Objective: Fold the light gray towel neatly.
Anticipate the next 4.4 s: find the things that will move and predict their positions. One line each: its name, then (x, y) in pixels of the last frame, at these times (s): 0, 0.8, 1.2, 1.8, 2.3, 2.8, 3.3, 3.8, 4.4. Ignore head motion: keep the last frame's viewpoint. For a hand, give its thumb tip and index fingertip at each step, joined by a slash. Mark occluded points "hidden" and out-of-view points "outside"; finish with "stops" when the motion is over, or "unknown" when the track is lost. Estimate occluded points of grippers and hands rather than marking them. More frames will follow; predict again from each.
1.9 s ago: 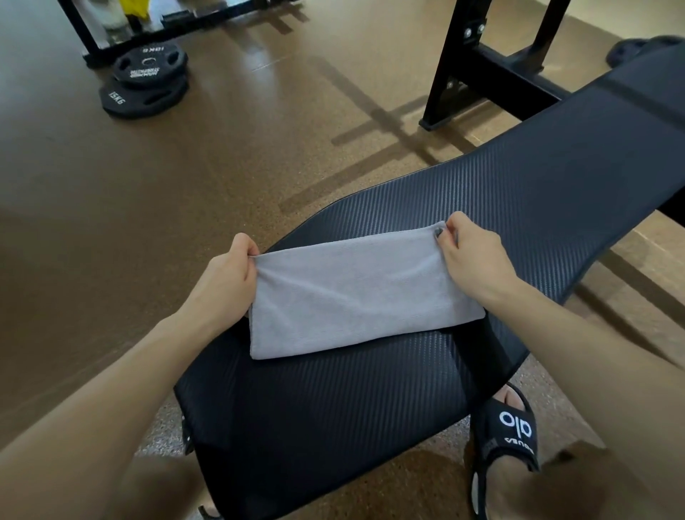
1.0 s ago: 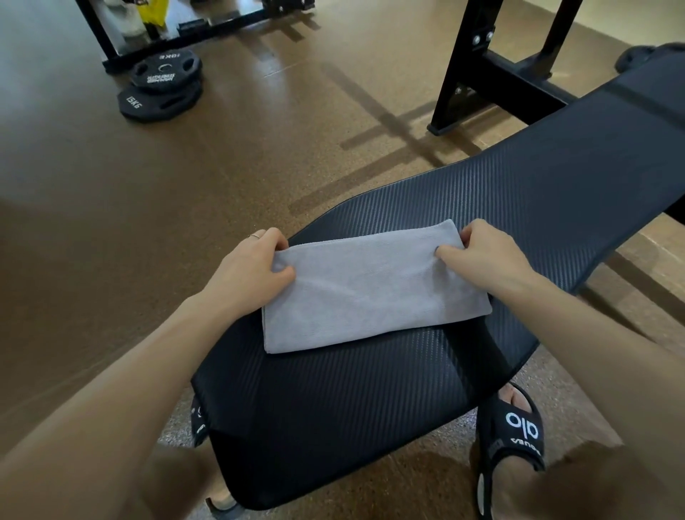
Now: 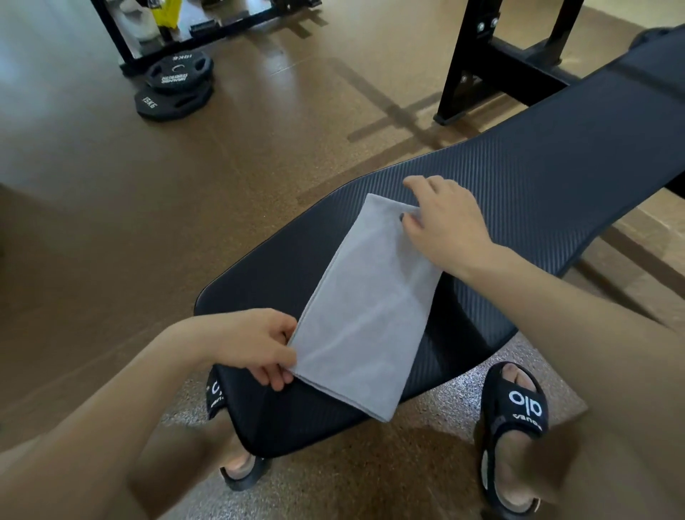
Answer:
light gray towel: (367, 303) (374, 307) (373, 307) (373, 303) (372, 307) (373, 313) (373, 293) (374, 281) (374, 282)
left hand: (294, 358)/(301, 356) (317, 318)/(313, 324) (332, 289)/(314, 306) (321, 293)/(310, 302) (307, 337)/(330, 318) (338, 439)/(325, 398) (334, 327)/(320, 331) (339, 294)/(330, 305) (337, 319)/(355, 313)
right hand: (408, 211)/(409, 183) (402, 254)/(415, 212) (373, 284)/(378, 235) (338, 363)/(336, 307) (391, 433)/(358, 347) (420, 395)/(393, 364) (420, 331)/(426, 356) (427, 303)/(445, 329) (418, 310)/(425, 307)

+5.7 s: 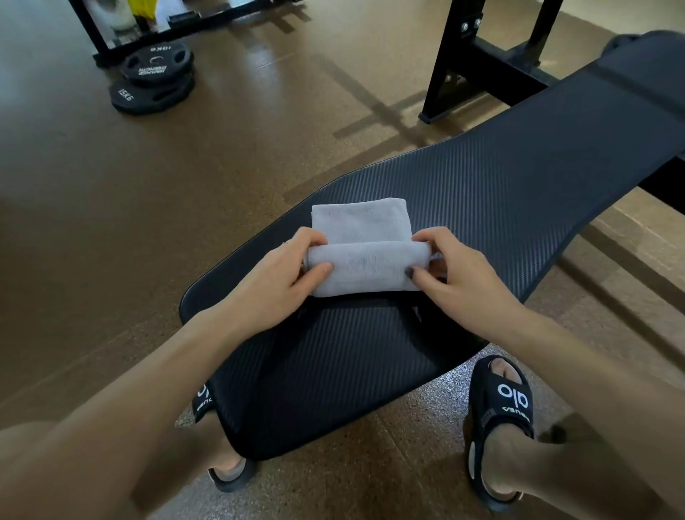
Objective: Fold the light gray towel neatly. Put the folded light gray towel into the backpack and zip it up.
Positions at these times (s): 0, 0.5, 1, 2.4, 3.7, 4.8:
light gray towel: (364, 250) (359, 241) (352, 241) (369, 273) outside hidden
left hand: (329, 266)/(327, 254) (327, 248)/(321, 238) (331, 257)/(330, 255) (334, 265)/(342, 239) (631, 354)/(671, 303) outside
right hand: (412, 269)/(411, 246) (407, 248)/(412, 237) (402, 291)/(383, 263) (401, 247)/(393, 251) outside outside

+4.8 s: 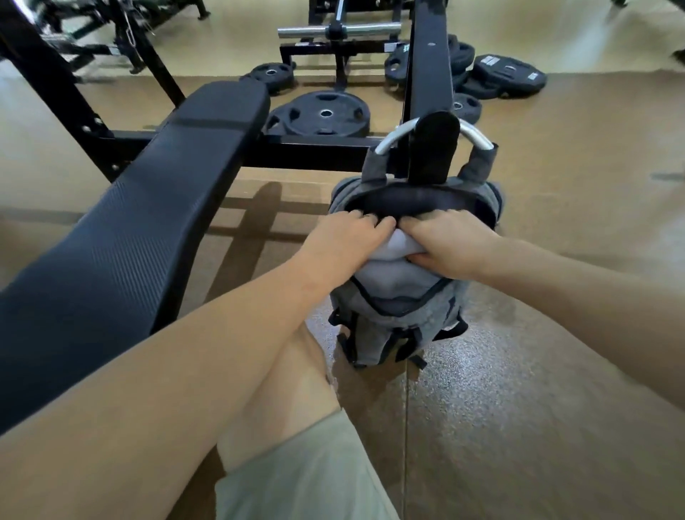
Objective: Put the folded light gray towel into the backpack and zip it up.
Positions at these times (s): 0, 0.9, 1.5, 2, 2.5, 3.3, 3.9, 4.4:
gray backpack: (405, 277) (405, 277) (402, 271) (408, 273) (410, 275) (412, 270) (417, 271) (408, 273)
left hand: (353, 242)/(370, 229) (382, 279)/(399, 226) (450, 301)/(444, 274) (453, 262)/(461, 258) (442, 248)/(460, 243) (479, 220)/(479, 216) (470, 200)/(455, 203) (327, 188)/(319, 212)
right hand: (408, 254)/(405, 231) (418, 273)/(426, 235) (482, 266)/(478, 258) (487, 257)/(478, 247) (496, 257)/(496, 256) (488, 263)/(491, 248) (494, 246)/(500, 245) (515, 239)/(515, 237)

